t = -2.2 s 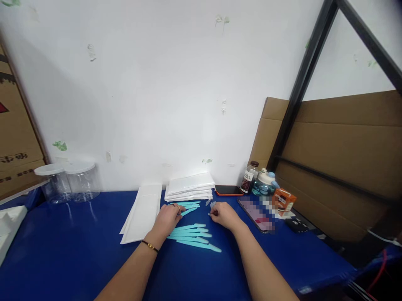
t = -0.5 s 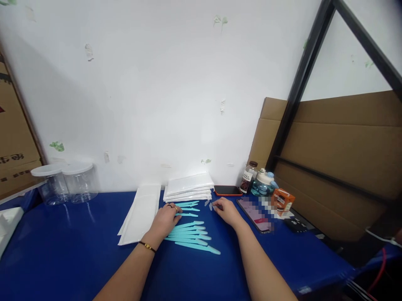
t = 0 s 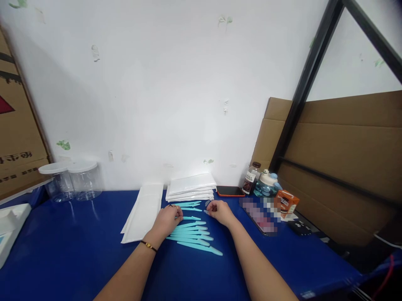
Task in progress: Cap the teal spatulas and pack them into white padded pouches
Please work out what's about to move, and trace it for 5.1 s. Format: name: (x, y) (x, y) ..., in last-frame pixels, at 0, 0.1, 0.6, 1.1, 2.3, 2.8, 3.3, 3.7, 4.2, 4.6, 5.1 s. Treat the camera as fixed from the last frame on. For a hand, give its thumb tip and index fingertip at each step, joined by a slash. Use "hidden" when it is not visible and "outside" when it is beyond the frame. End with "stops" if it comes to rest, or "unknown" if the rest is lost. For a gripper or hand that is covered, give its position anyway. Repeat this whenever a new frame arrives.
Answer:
left hand: (181, 217)/(181, 218) (181, 218)/(181, 218) (185, 220)/(184, 221) (181, 214)/(183, 213) (182, 218)/(181, 219) (183, 212)/(184, 206) (180, 215)/(181, 216) (180, 212)/(181, 217) (178, 213)/(179, 217) (183, 214)/(184, 218) (180, 213)/(182, 211)
right hand: (210, 213)/(208, 211) (208, 217)/(206, 213) (202, 221)/(199, 220) (220, 203)/(219, 203) (205, 218)/(201, 215) (215, 208)/(208, 205) (212, 210)/(207, 208) (209, 214)/(206, 214) (206, 214)/(201, 214) (203, 213)/(199, 213) (210, 209)/(206, 210)

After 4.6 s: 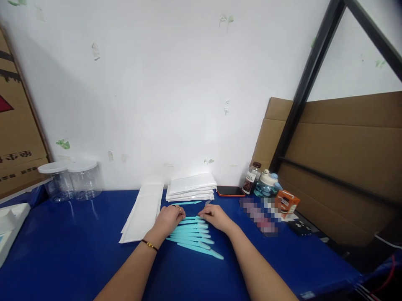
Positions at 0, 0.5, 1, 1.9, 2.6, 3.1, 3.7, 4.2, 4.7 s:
bunch of teal spatulas: (193, 235) (193, 235) (193, 235) (193, 235) (203, 234) (198, 225) (206, 220) (220, 220) (231, 215)
white padded pouch: (144, 212) (144, 212) (144, 212) (144, 212) (144, 212) (144, 212) (144, 212) (145, 209) (167, 234)
left hand: (183, 214)/(184, 217) (180, 213)/(182, 211) (180, 215)/(181, 217) (179, 214)/(182, 217) (201, 254)/(202, 227) (202, 232)/(201, 222) (213, 231)/(208, 212) (154, 223)/(140, 199) (149, 251)/(165, 223)
right hand: (204, 213)/(199, 213) (211, 209)/(206, 210) (212, 210)/(206, 211) (207, 213)/(201, 214) (220, 210)/(215, 204) (215, 212)/(216, 196) (200, 218)/(197, 213) (212, 214)/(211, 211) unknown

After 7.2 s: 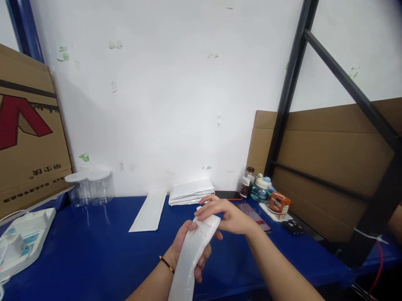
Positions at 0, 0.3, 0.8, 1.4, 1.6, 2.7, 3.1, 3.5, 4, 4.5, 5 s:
white padded pouch: (192, 258) (198, 251) (198, 247) (190, 182) (190, 183) (194, 181) stops
white padded pouch: hidden hidden hidden hidden hidden (187, 207) (189, 195) (196, 192) (181, 198) (159, 202) (174, 188)
bunch of teal spatulas: hidden hidden hidden hidden hidden hidden hidden hidden (210, 208) (200, 220) (194, 227)
left hand: (197, 223)/(218, 237) (193, 204)/(203, 206) (194, 212)/(193, 216) (175, 181)/(170, 179) (173, 186)/(168, 185) (157, 196)/(177, 203) (171, 186)/(167, 170) (199, 179)/(187, 163) (171, 188)/(159, 179) (154, 189)/(144, 177) (176, 175)/(168, 157)
right hand: (210, 222)/(201, 219) (208, 209)/(205, 215) (210, 210)/(210, 219) (210, 178)/(210, 176) (211, 178)/(210, 178) (212, 198)/(209, 199) (205, 203)/(202, 203) (210, 202)/(205, 202) (213, 198)/(211, 208) (213, 205)/(213, 211) (202, 208)/(203, 211)

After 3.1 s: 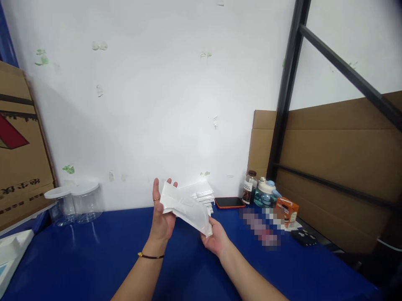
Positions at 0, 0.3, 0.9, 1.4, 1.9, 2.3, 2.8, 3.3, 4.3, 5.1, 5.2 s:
white padded pouch: (186, 208) (194, 204) (176, 213) (149, 221) (165, 204) (156, 201) (146, 215) (158, 218) (150, 216) hidden hidden
bunch of teal spatulas: hidden hidden (210, 223) (200, 236) (192, 248) (189, 250) (190, 250) (190, 250) (192, 243) (192, 246) (192, 246)
left hand: (161, 202)/(158, 182) (195, 192)/(181, 172) (163, 202)/(150, 192) (143, 205)/(131, 191) (167, 188)/(159, 167) (151, 184)/(144, 168) (125, 196)/(118, 189) (144, 203)/(135, 197) (132, 212)/(133, 203) unknown
right hand: (204, 215)/(201, 215) (211, 213)/(204, 214) (213, 209)/(212, 220) (213, 217)/(214, 224) (201, 222)/(203, 225) (186, 237)/(185, 237) (193, 230)/(188, 219) (184, 243)/(183, 234) (200, 232)/(199, 233) (208, 250)/(199, 225) (208, 251)/(198, 224)

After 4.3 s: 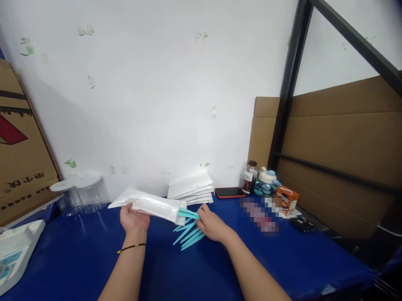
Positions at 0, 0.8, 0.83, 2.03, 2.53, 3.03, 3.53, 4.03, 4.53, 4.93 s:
white padded pouch: (150, 207) hidden hidden (142, 226) stops
right hand: (199, 220)/(198, 221) (207, 236)/(198, 214) (206, 237)/(197, 213) (202, 219)/(199, 217) (201, 218)/(202, 218) (205, 226)/(203, 221) (203, 222)/(202, 223) (210, 218)/(210, 217) (211, 222)/(211, 222) (210, 231)/(210, 229)

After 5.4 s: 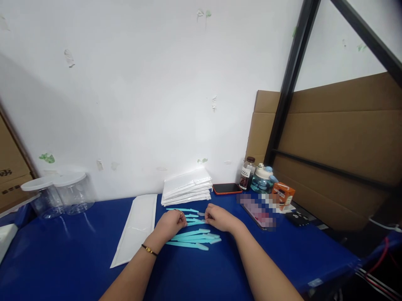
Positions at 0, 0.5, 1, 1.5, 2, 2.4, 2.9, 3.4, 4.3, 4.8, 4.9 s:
left hand: (186, 223)/(183, 226) (191, 232)/(188, 231) (187, 226)/(185, 224) (190, 227)/(186, 230) (188, 225)/(186, 222) (185, 227)/(184, 228) (191, 240)/(191, 238) (179, 224)/(178, 226) (183, 236)/(180, 234) stops
right hand: (208, 220)/(208, 221) (203, 233)/(204, 231) (212, 226)/(212, 223) (205, 228)/(204, 225) (208, 231)/(209, 225) (208, 227)/(209, 225) (208, 227)/(209, 224) (211, 227)/(211, 224) (214, 225)/(213, 223) (221, 226)/(216, 222) (219, 228)/(215, 225)

